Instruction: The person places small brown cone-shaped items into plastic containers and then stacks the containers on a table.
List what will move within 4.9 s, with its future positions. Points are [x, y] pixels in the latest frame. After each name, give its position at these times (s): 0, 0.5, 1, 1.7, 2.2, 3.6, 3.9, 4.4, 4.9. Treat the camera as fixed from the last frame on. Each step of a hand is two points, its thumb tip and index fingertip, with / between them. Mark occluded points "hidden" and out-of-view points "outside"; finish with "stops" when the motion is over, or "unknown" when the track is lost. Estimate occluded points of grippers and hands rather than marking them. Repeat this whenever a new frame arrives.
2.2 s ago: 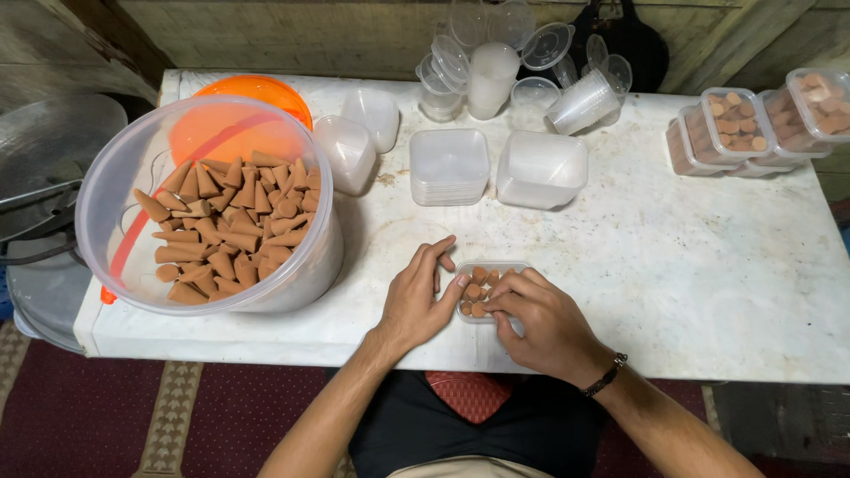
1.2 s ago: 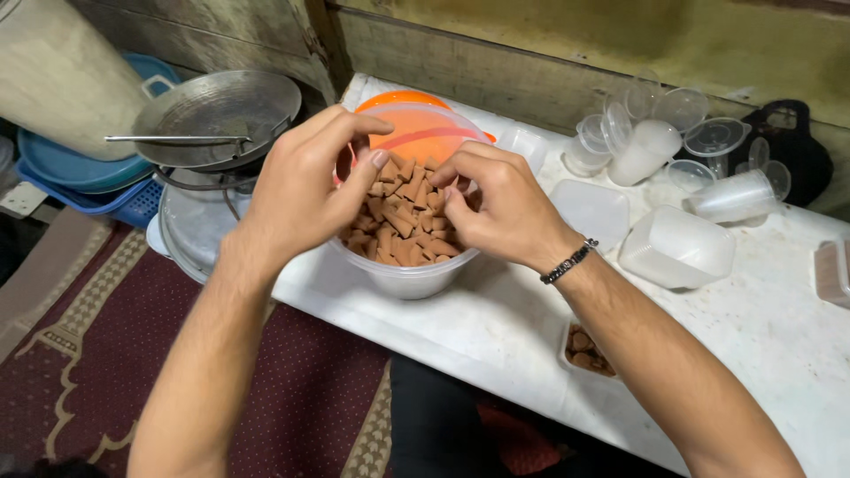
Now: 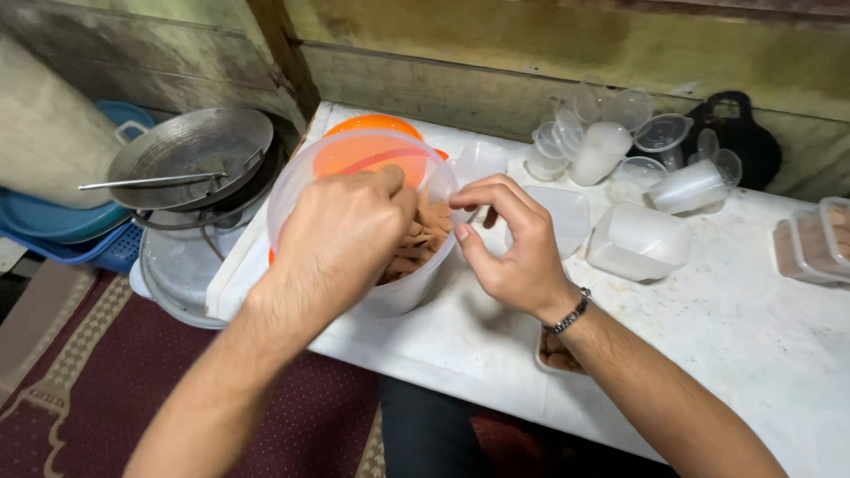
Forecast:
small brown cone: hidden [657, 311] [623, 339] hidden hidden hidden hidden hidden hidden
left hand: [388, 208]/[388, 221] [635, 304]/[635, 301] [588, 320]/[598, 293] [595, 327]/[604, 303] [597, 326]/[606, 306] [571, 285]/[585, 262] [408, 197]/[421, 178] [374, 204]/[371, 195] [372, 234]/[373, 216]
right hand: [458, 223]/[451, 202] [662, 322]/[664, 304] [634, 349]/[631, 338] [607, 342]/[615, 343] [607, 340]/[614, 345] [581, 304]/[578, 289] [454, 212]/[438, 204] [407, 192]/[385, 183] [405, 196]/[384, 187]

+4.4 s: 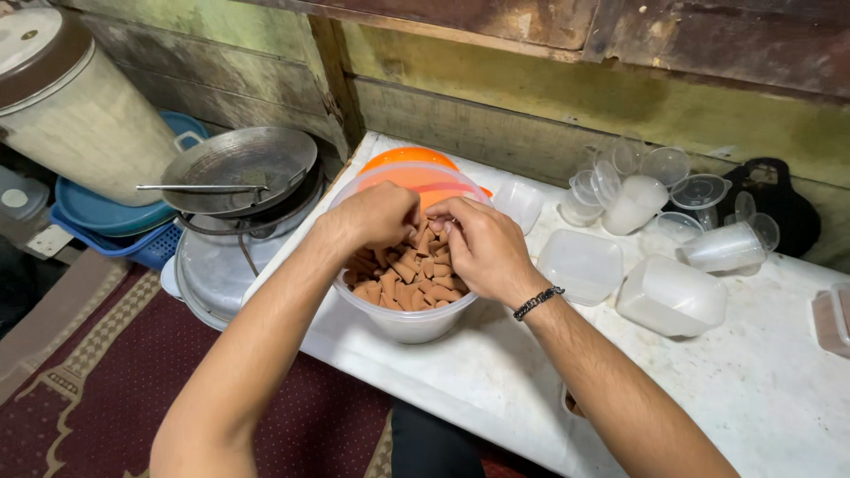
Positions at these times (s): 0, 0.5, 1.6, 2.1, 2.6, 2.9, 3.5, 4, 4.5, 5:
small brown cone: hidden hidden hidden [677, 362] [669, 395] hidden hidden hidden hidden hidden
left hand: [413, 234]/[411, 225] [410, 262]/[411, 245] [363, 217]/[367, 211] [650, 350]/[653, 347] [613, 342]/[628, 328] [610, 354]/[627, 342] stops
right hand: [452, 227]/[432, 217] [449, 230]/[430, 220] [477, 216]/[463, 204] [679, 371]/[683, 356] [679, 412]/[688, 393] [648, 419]/[644, 411] [632, 413]/[635, 413] [632, 420]/[634, 420] stops

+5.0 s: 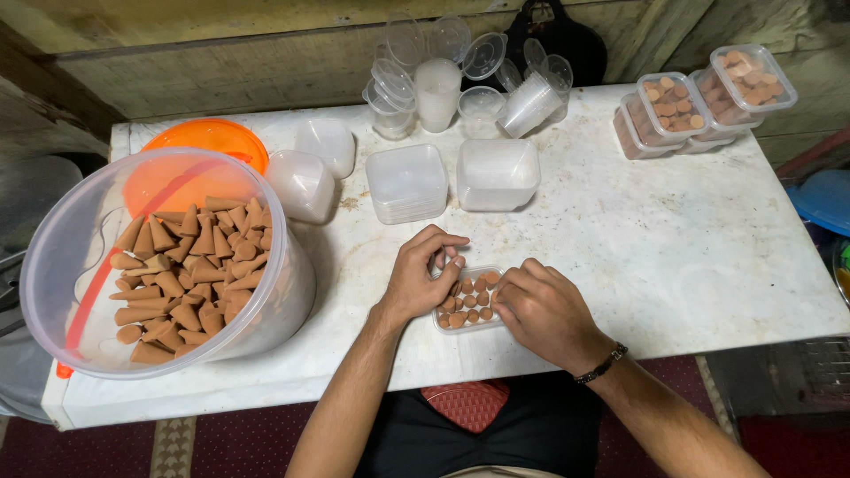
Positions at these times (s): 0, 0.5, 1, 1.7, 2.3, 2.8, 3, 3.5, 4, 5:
small brown cone: hidden hidden hidden hidden hidden hidden hidden [207, 308] [315, 287] [505, 292]
left hand: [459, 259]/[468, 242] [458, 258]/[467, 241] [379, 263]/[384, 239] [182, 281]/[187, 261] [172, 273]/[171, 256] [201, 310]/[200, 294] [209, 331]/[219, 312] [199, 321]/[200, 311] [292, 310]/[296, 286] [446, 256]/[450, 238]
right hand: [501, 305]/[505, 305] [508, 301]/[508, 295] [410, 252]/[403, 241] [192, 240]/[165, 239] [200, 240]/[177, 239] [200, 239]/[179, 239] [201, 240]/[180, 239] [198, 239]/[174, 239] [375, 255]/[363, 235] [520, 297]/[513, 287]

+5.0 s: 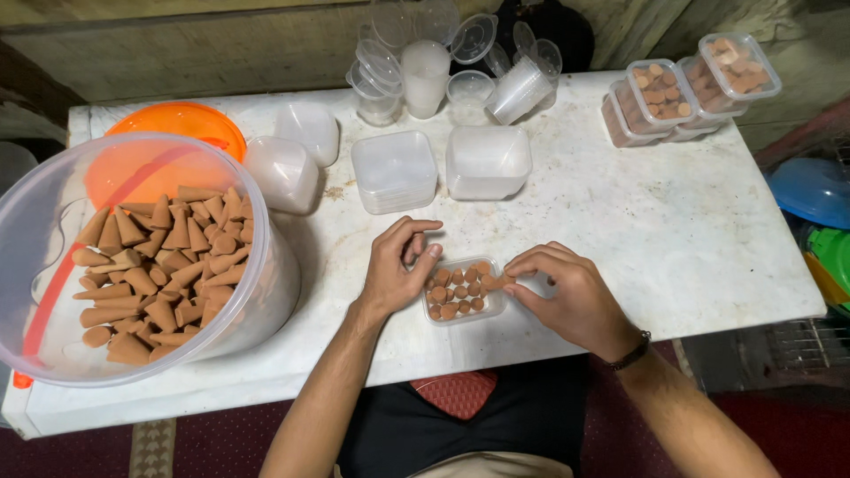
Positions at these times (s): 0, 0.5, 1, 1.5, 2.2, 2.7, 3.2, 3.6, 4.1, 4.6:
left hand: [437, 247]/[441, 228] [445, 254]/[450, 235] [447, 253]/[450, 239] [449, 255]/[453, 240] [450, 255]/[454, 241] [435, 244]/[440, 231] [243, 283]/[242, 249] [69, 261]/[81, 231] [159, 229]/[172, 217] [184, 227]/[182, 206]
right hand: [512, 287]/[505, 277] [498, 305]/[497, 303] [502, 307]/[501, 301] [517, 306]/[511, 312] [511, 299]/[506, 299] [528, 289]/[528, 287] [339, 249]/[326, 245] [155, 224]/[126, 223] [160, 196]/[128, 186] [161, 201]/[131, 193]

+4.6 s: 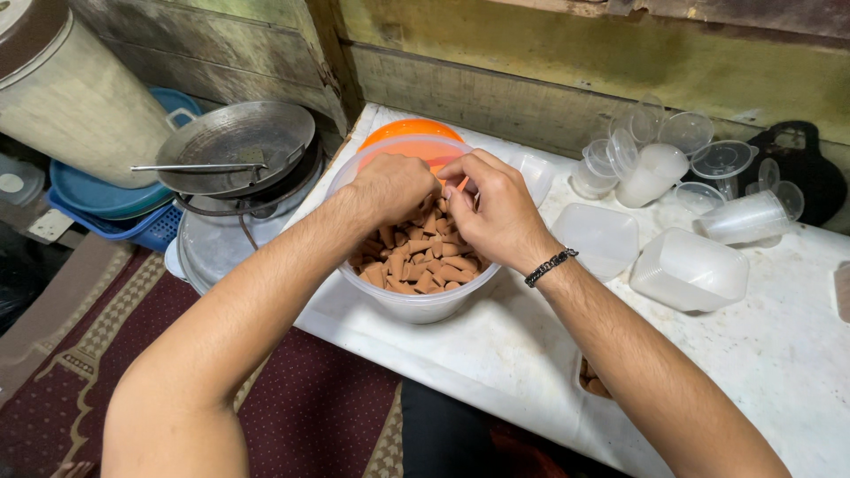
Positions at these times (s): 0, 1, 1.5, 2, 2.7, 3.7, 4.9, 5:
small brown cone: hidden [567, 257] [671, 346] [653, 352] [618, 361] hidden hidden hidden
left hand: [416, 212]/[421, 197] [546, 263]/[543, 258] [651, 345]/[652, 335] [597, 314]/[604, 299] [603, 322]/[610, 314] [610, 321]/[618, 313] [393, 233]/[398, 219] [391, 238]/[394, 218]
right hand: [454, 190]/[442, 178] [599, 249]/[599, 231] [686, 372]/[690, 343] [665, 362]/[664, 342] [623, 375]/[625, 372] [650, 338]/[651, 323] [451, 200]/[441, 189] [451, 200]/[441, 189]

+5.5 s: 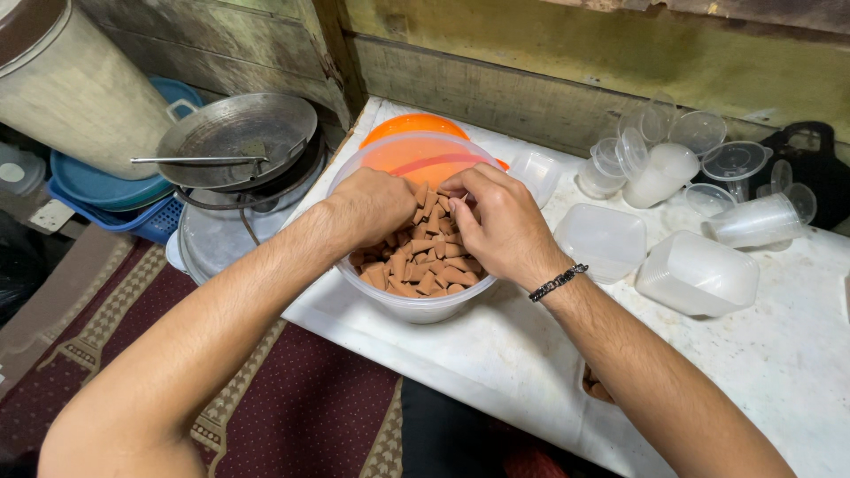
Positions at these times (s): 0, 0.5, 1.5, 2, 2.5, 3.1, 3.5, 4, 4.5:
small brown cone: hidden hidden hidden [441, 214] [678, 385] [667, 370] [649, 380] [636, 380] [623, 382]
left hand: [391, 219]/[391, 214] [379, 217]/[383, 208] [392, 219]/[393, 211] [432, 225]/[438, 203] [672, 402]/[724, 321] [658, 385]/[681, 304] [618, 332]/[629, 311] [620, 336]/[630, 317] [621, 336]/[630, 318]
right hand: [456, 200]/[444, 189] [455, 200]/[446, 190] [457, 202]/[448, 193] [509, 205]/[502, 193] [734, 375]/[737, 363] [686, 378]/[680, 377] [659, 391]/[661, 390] [645, 392]/[647, 394] [628, 392]/[633, 395]

